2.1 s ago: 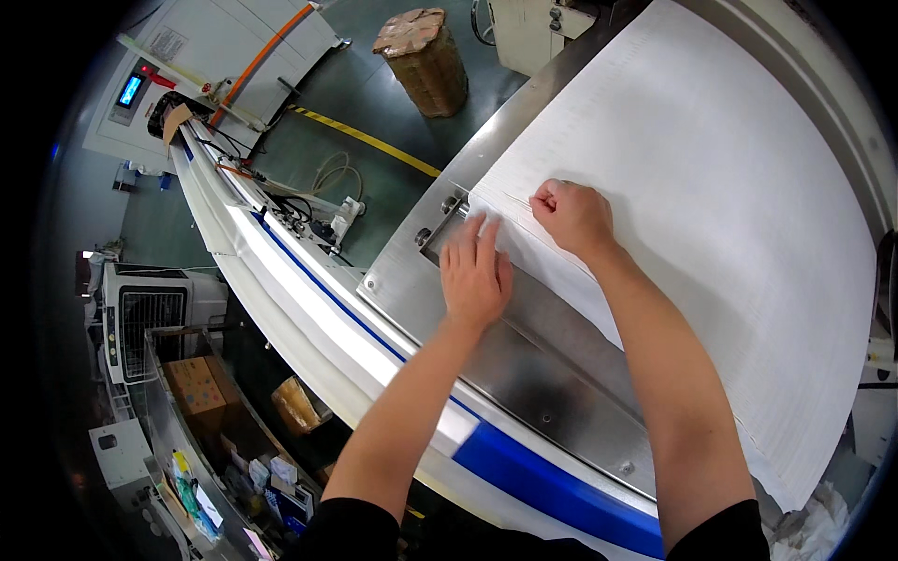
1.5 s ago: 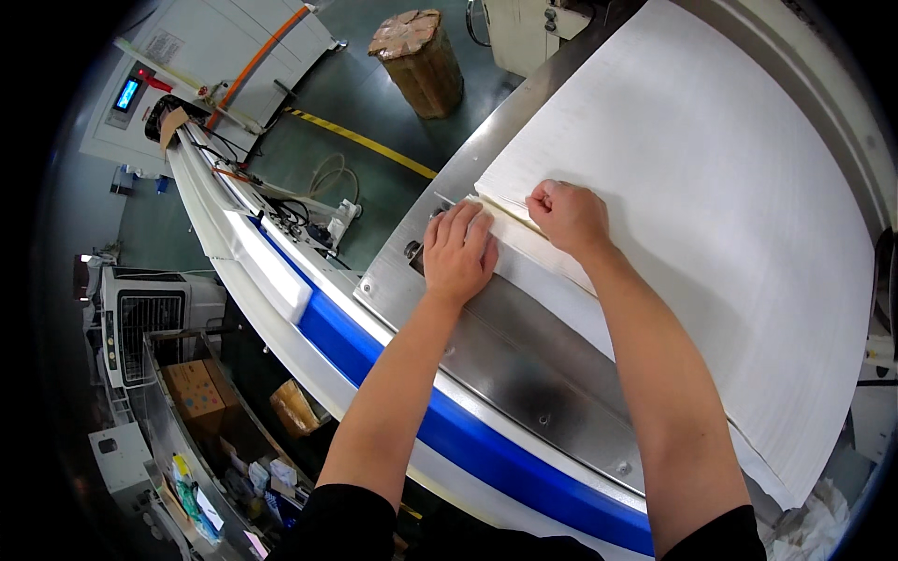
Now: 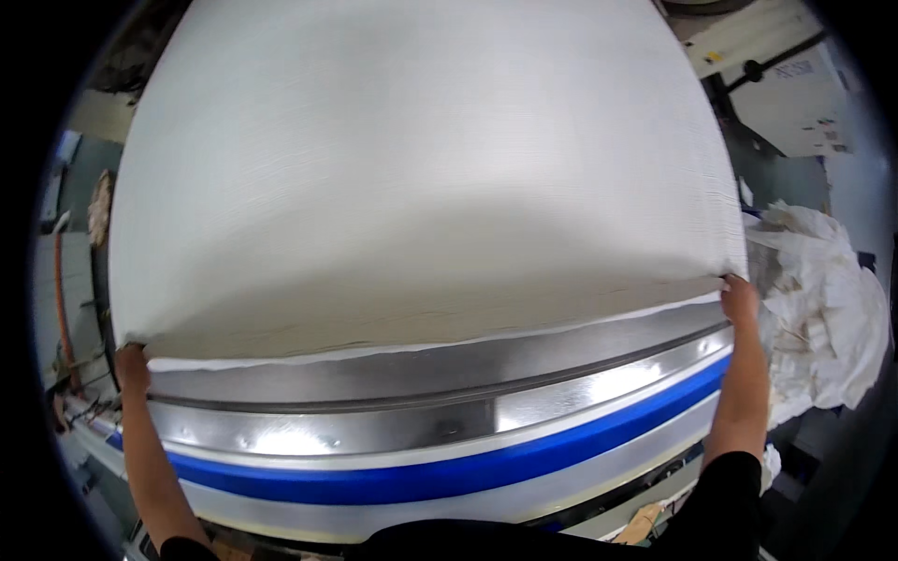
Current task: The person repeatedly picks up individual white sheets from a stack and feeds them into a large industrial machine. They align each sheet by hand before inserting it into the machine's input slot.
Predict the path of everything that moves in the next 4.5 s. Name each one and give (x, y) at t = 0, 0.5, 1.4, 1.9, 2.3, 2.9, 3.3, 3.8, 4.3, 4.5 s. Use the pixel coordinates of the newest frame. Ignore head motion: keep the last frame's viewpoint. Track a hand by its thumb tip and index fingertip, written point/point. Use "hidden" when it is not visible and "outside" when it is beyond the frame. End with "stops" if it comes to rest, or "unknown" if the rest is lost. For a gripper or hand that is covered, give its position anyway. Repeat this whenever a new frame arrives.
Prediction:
white pleated paper strip: (435, 325) (379, 337) (378, 487) (431, 464) (111, 476) stops
white pleated paper strip: hidden hidden hidden hidden hidden hidden (255, 283) (253, 290) (326, 295) (324, 306)
left hand: (130, 361)/(135, 356) (102, 404)/(107, 389) (180, 470)/(176, 470) (178, 453)/(172, 441) (181, 424)/(169, 414) (195, 381)/(178, 369) (196, 384)/(178, 370) (146, 358)/(126, 345) (151, 369)/(140, 357) (145, 383)/(136, 356)
right hand: (723, 287)/(721, 273) (778, 307)/(774, 289) (728, 384)/(730, 384) (679, 412)/(679, 392) (645, 399)/(651, 389) (197, 354)/(203, 343) (134, 318)/(140, 313) (136, 310)/(141, 305) (165, 346)/(174, 336) (310, 331)/(330, 322)

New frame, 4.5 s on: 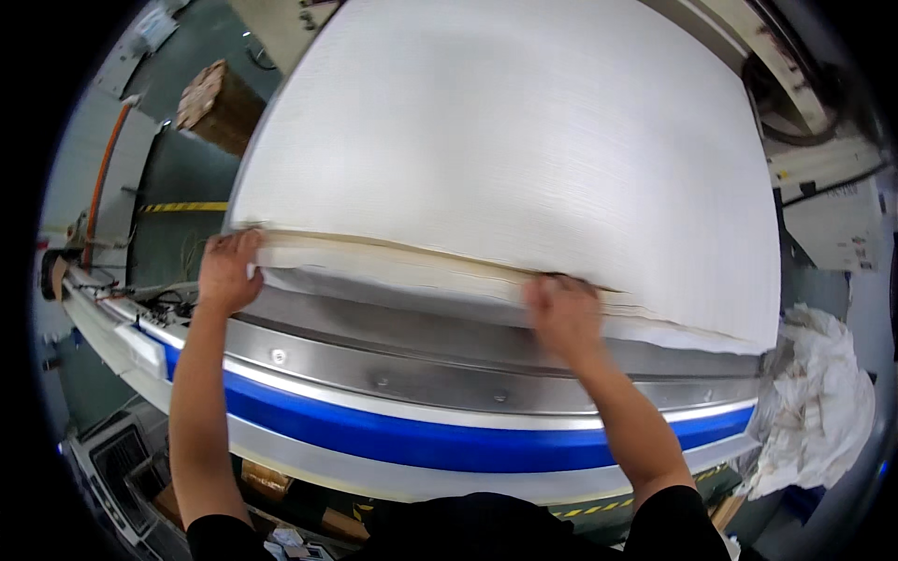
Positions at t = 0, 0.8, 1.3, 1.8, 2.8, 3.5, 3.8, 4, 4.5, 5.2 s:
white pleated paper strip: (470, 280) (654, 314) (685, 313) (583, 453) (556, 463) (621, 451) (612, 449) stops
left hand: (254, 268)/(260, 235) (220, 236)/(222, 234) (208, 236)/(219, 226) (209, 389)/(215, 383) (227, 365)/(222, 348) (269, 343)/(267, 331) (275, 340)/(273, 326) (278, 324)/(271, 308) (325, 293)/(311, 274) (338, 298)/(319, 275)
right hand: (538, 288)/(547, 288) (757, 355)/(756, 350) (788, 368)/(787, 359) (761, 437)/(758, 430) (735, 458)/(739, 446) (731, 452)/(730, 444) (727, 431)/(733, 420) (721, 418)/(725, 413) (563, 334)/(565, 327) (293, 194)/(304, 190)

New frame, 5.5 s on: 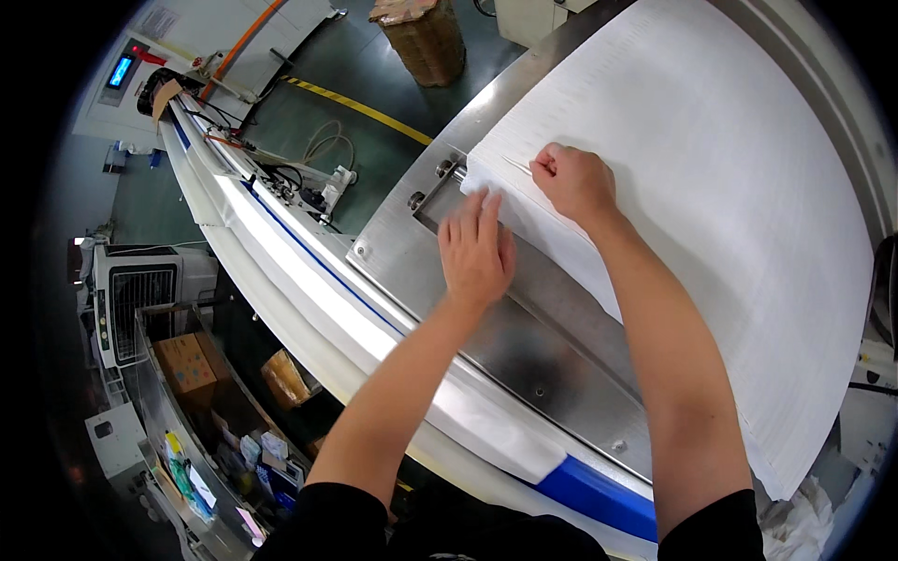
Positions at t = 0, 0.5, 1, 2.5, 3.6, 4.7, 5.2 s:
white pleated paper strip: (589, 255) (589, 259) (632, 304) (712, 415) (593, 503) (620, 502) (640, 519)
left hand: (504, 236)/(498, 198) (490, 197)/(499, 168) (471, 214)/(479, 190) (429, 164)/(442, 158) (327, 304)/(321, 297) (429, 303)/(428, 289) (449, 296)/(449, 277)
right hand: (539, 165)/(545, 168) (540, 164)/(547, 165) (565, 241)/(571, 240) (783, 514)/(786, 507) outside (708, 541)/(719, 532) (675, 527)/(682, 521)

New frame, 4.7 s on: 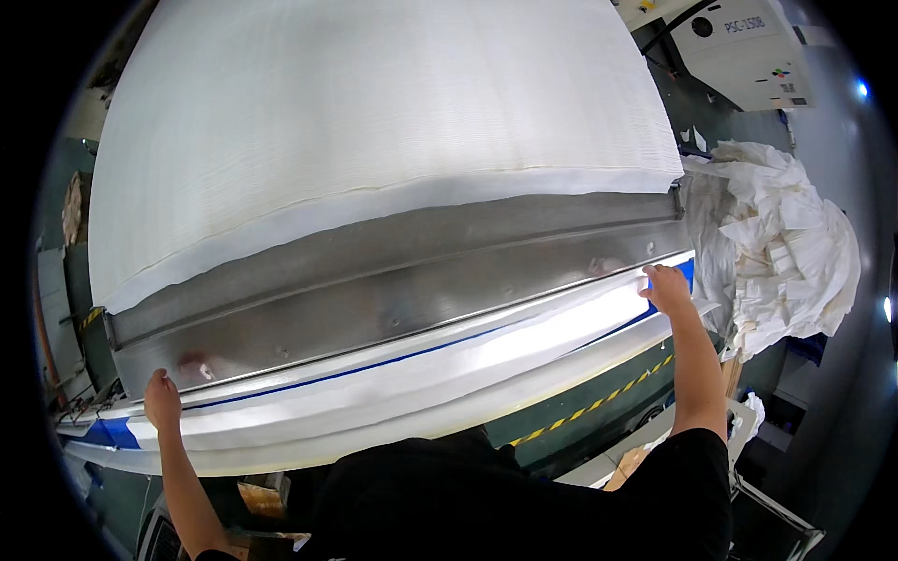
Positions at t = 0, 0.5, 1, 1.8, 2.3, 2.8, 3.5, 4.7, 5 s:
white pleated paper strip: (414, 374) (327, 408) (225, 428) (200, 437) (171, 448) (165, 439) (113, 464) hidden hidden
left hand: (163, 381)/(161, 374) (166, 365)/(160, 356) (294, 404)/(288, 384) (342, 421)/(334, 406) (342, 432)/(338, 421) (300, 410)/(286, 384) (266, 380)/(257, 372) (170, 319)/(154, 307) (169, 320)/(152, 307)
right hand: (643, 295)/(646, 277) (564, 325)/(572, 309) (440, 381)/(455, 366) (381, 421)/(387, 398) (331, 368)/(329, 396) (355, 372)/(357, 395) (354, 359)/(356, 367) (119, 268)/(125, 262) (116, 264)/(123, 257)

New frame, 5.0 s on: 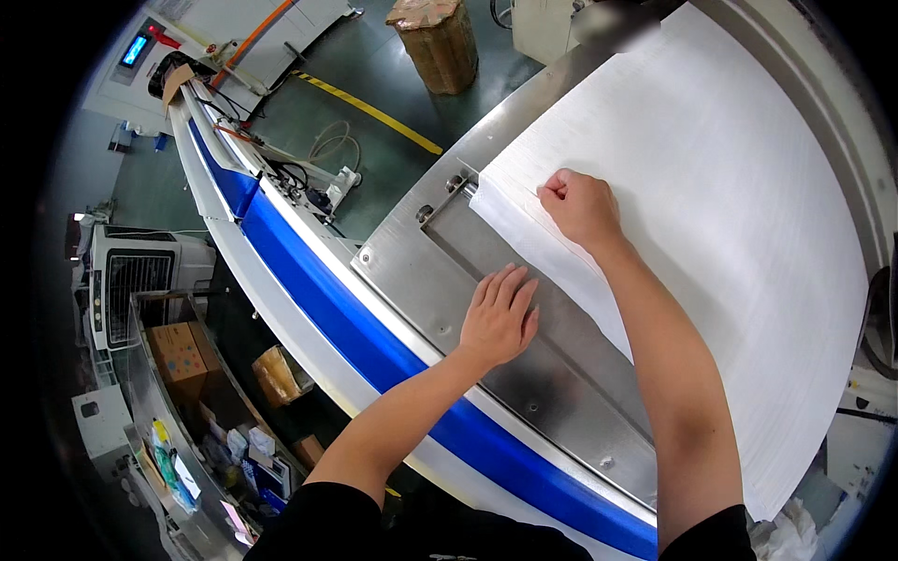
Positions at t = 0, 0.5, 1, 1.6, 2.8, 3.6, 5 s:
white pleated paper strip: (600, 283) (595, 282) (603, 304) (676, 401) (722, 442) (581, 517) (320, 301)
left hand: (531, 310)/(534, 280) (505, 214)/(513, 183) (487, 233)/(494, 213) (456, 210)/(476, 194) (418, 164)/(432, 159) (324, 329)/(321, 323) (497, 283)/(493, 257)
right hand: (546, 190)/(552, 193) (549, 188)/(558, 191) (550, 195)/(556, 197) (744, 466)/(735, 470) (767, 546)/(773, 536) outside (676, 489)/(677, 486)

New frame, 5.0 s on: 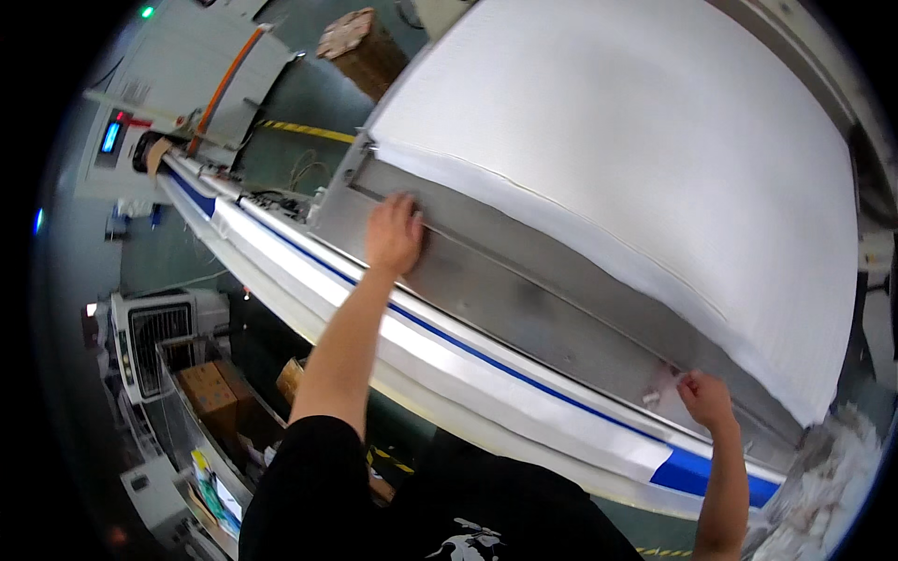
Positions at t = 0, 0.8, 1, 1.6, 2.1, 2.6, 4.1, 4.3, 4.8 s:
white pleated paper strip: hidden (488, 180) (489, 180) (555, 223) (639, 285) (684, 328) (550, 425) (530, 424) (534, 417)
left hand: (417, 217)/(408, 198) (424, 227)/(417, 204) (415, 215)/(406, 188) (393, 184)/(397, 167) (377, 168)/(397, 152) (350, 153)/(349, 152) (305, 302)/(303, 299) (304, 301)/(304, 297) (298, 254)/(294, 251)
right hand: (683, 387)/(685, 385) (428, 130)/(434, 133) (430, 127)/(438, 130) (454, 178)/(465, 178) (775, 354)/(768, 370) (800, 417)/(802, 415) (756, 511)/(756, 512) (754, 511)/(754, 513) (745, 514)/(746, 514)

